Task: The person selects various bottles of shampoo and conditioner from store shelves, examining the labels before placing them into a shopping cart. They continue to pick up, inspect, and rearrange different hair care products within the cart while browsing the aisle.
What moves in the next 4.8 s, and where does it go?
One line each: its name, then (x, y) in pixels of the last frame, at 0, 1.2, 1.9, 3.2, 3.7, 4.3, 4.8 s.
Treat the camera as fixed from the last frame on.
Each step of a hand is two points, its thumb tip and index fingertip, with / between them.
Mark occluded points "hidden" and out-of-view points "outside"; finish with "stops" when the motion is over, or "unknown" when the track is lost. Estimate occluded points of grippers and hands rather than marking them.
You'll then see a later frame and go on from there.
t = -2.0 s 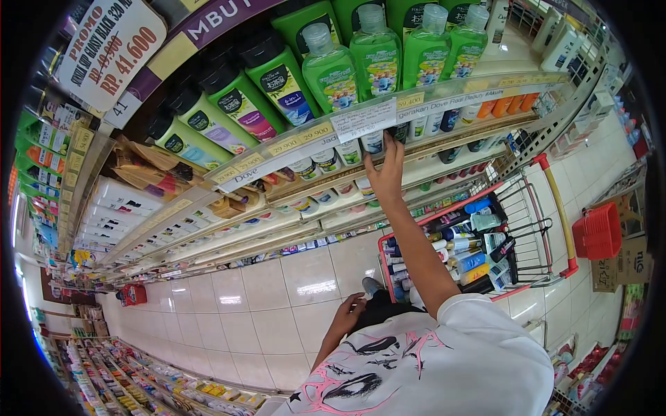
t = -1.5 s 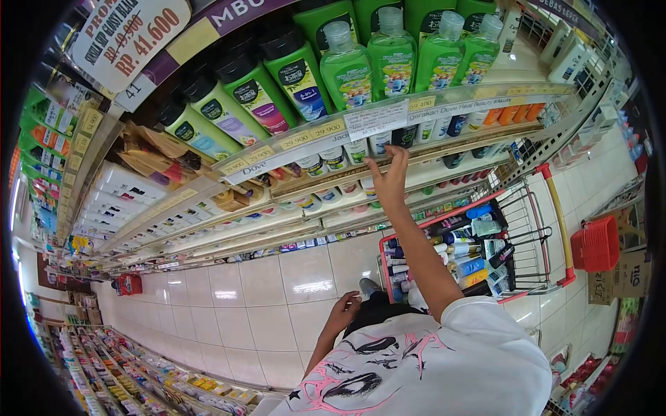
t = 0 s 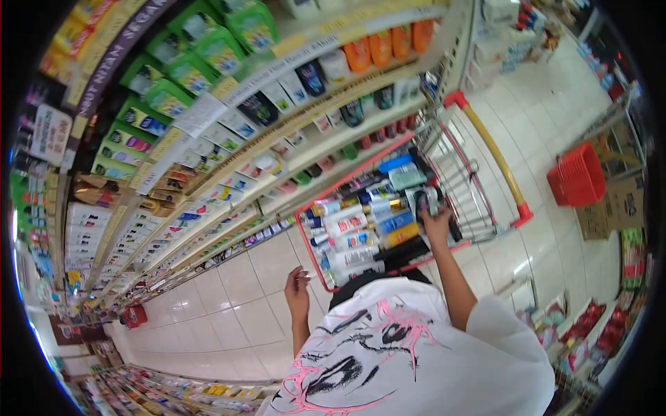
red shopping cart: (401, 203) (401, 203) (401, 203) (420, 211) (408, 205) (404, 199) (398, 192)
small black Sunsilk bottle: (421, 204) (310, 213) (284, 257) (302, 235) (305, 237) (307, 236) (242, 211)
left hand: (302, 275)/(301, 267) (333, 237)/(321, 216) (307, 265)/(300, 259) (310, 234)/(306, 241) (315, 237)/(311, 242) (317, 237)/(312, 241) (250, 216)/(253, 212)
right hand: (422, 212)/(439, 206) (327, 206)/(322, 199) (423, 235)/(452, 222) (493, 199)/(497, 210) (493, 194)/(497, 205) (466, 199)/(489, 198) (400, 249)/(422, 251)

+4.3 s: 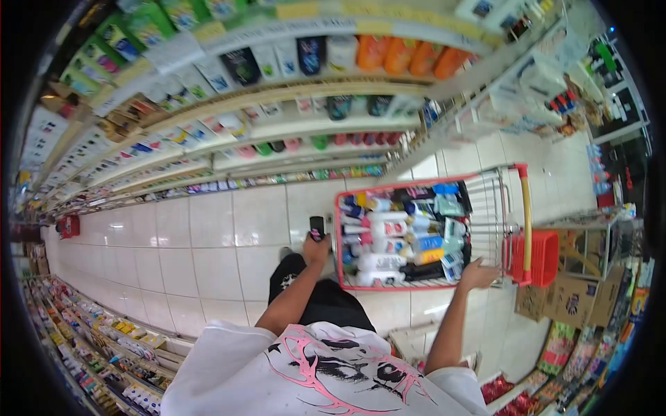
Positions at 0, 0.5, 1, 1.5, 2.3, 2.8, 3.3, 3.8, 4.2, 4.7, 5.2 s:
red shopping cart: (429, 231) (431, 225) (450, 182) stops
small black Sunsilk bottle: (317, 230) (267, 185) (279, 104) hidden hidden hidden hidden hidden hidden hidden hidden
left hand: (327, 234)/(318, 235) (274, 194)/(274, 188) (277, 135)/(273, 102) (281, 148)/(290, 117) (300, 147)/(306, 125) (298, 144)/(303, 126) (298, 143)/(305, 129) (303, 141)/(308, 129) (300, 147)/(305, 132) (297, 140)/(300, 129) (293, 139)/(297, 127)
right hand: (484, 256)/(503, 263) (407, 274)/(428, 284) (262, 107)/(284, 84) unknown

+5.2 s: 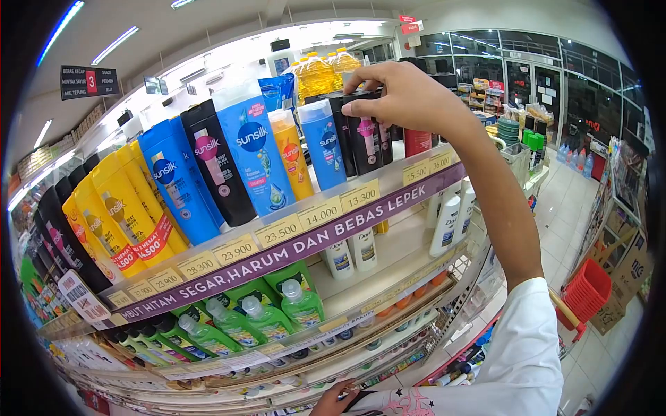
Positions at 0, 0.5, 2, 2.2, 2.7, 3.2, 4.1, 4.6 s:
small black Sunsilk bottle: (364, 133) (364, 133) (359, 135) (358, 133) (482, 107) stops
left hand: (357, 391)/(354, 381) (358, 393)/(356, 382) (354, 391)/(351, 379) (354, 391)/(350, 379) (352, 391)/(348, 380) (352, 393)/(347, 382) (355, 391)/(356, 383) (437, 397)/(437, 389)
right hand: (352, 111)/(357, 94) (355, 106)/(354, 94) (355, 100)/(352, 95) (353, 98)/(355, 96) (327, 93)/(334, 86) (327, 100)/(334, 93) (531, 239)/(522, 231) (526, 378)/(526, 377)

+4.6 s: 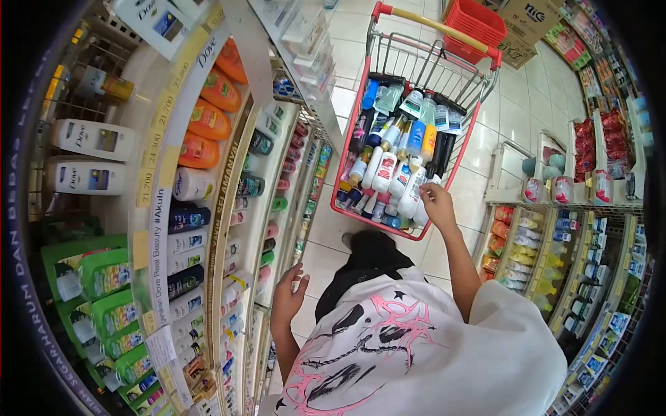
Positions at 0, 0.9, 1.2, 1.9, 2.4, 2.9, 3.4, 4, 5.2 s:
small black Sunsilk bottle: (450, 104) (443, 92) (443, 94) (387, 140) hidden hidden hidden hidden hidden
left hand: (306, 277)/(301, 265) (377, 262)/(366, 256) (400, 217)/(385, 209) (408, 165)/(373, 137) (324, 203)/(270, 176) (337, 231)/(313, 207) (319, 238)/(297, 218) (321, 242)/(302, 220) (317, 247)/(302, 229)
right hand: (420, 192)/(421, 188) (447, 108)/(449, 100) (434, 101)/(440, 93) (385, 141)/(375, 81) unknown

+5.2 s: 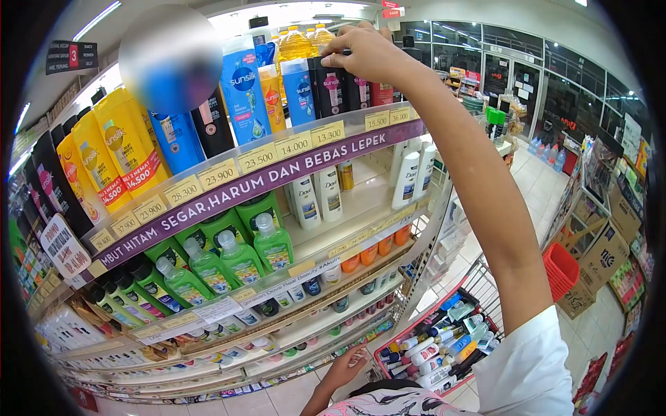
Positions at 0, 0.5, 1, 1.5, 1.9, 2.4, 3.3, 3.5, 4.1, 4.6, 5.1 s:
small black Sunsilk bottle: (468, 298) (468, 298) (468, 298) (468, 298) (468, 298) (468, 298) (466, 334) (468, 331) (469, 334) (445, 305) (369, 63)
left hand: (367, 359)/(366, 345) (366, 360)/(365, 345) (383, 362)/(383, 350) (442, 362)/(442, 354) (415, 371)/(412, 362) (435, 389)/(427, 385) (491, 336)/(471, 325) (498, 335)/(477, 321) (489, 344)/(472, 326) (452, 335)/(436, 312) (386, 350)/(381, 333)
right hand: (324, 65)/(326, 55) (352, 45)/(348, 33) (444, 379)/(448, 371) (466, 365)/(470, 356) (479, 351)/(485, 336) (477, 311)/(483, 296) (498, 346)/(499, 334) (509, 335)/(508, 326) (492, 331)/(489, 317) (461, 308)/(464, 278) (373, 41)/(391, 15)

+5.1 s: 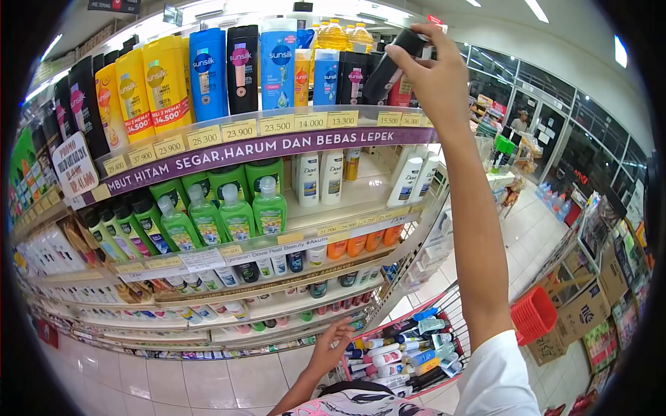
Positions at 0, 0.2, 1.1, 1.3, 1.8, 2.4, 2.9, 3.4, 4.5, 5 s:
small black Sunsilk bottle: (391, 67) (377, 70) (371, 73) (375, 76) hidden hidden hidden hidden hidden hidden
large black Sunsilk bottle: (400, 327) (400, 327) (400, 327) (400, 327) (400, 327) (400, 327) (400, 327) (395, 328) (472, 352) (416, 351)
left hand: (350, 338)/(349, 320) (344, 346)/(346, 329) (331, 347)/(334, 333) (330, 350)/(333, 335) (310, 358)/(313, 349) (377, 362)/(379, 352) outside outside (434, 375)/(432, 365) (426, 366)/(421, 362)
right hand: (395, 48)/(418, 29) (374, 54)/(393, 36) (350, 71)/(367, 49) (357, 69)/(374, 46) (424, 334)/(428, 334) (410, 388)/(412, 388) (410, 368)/(411, 362) (397, 334)/(398, 320) (492, 329)/(478, 336) (443, 334)/(425, 339)

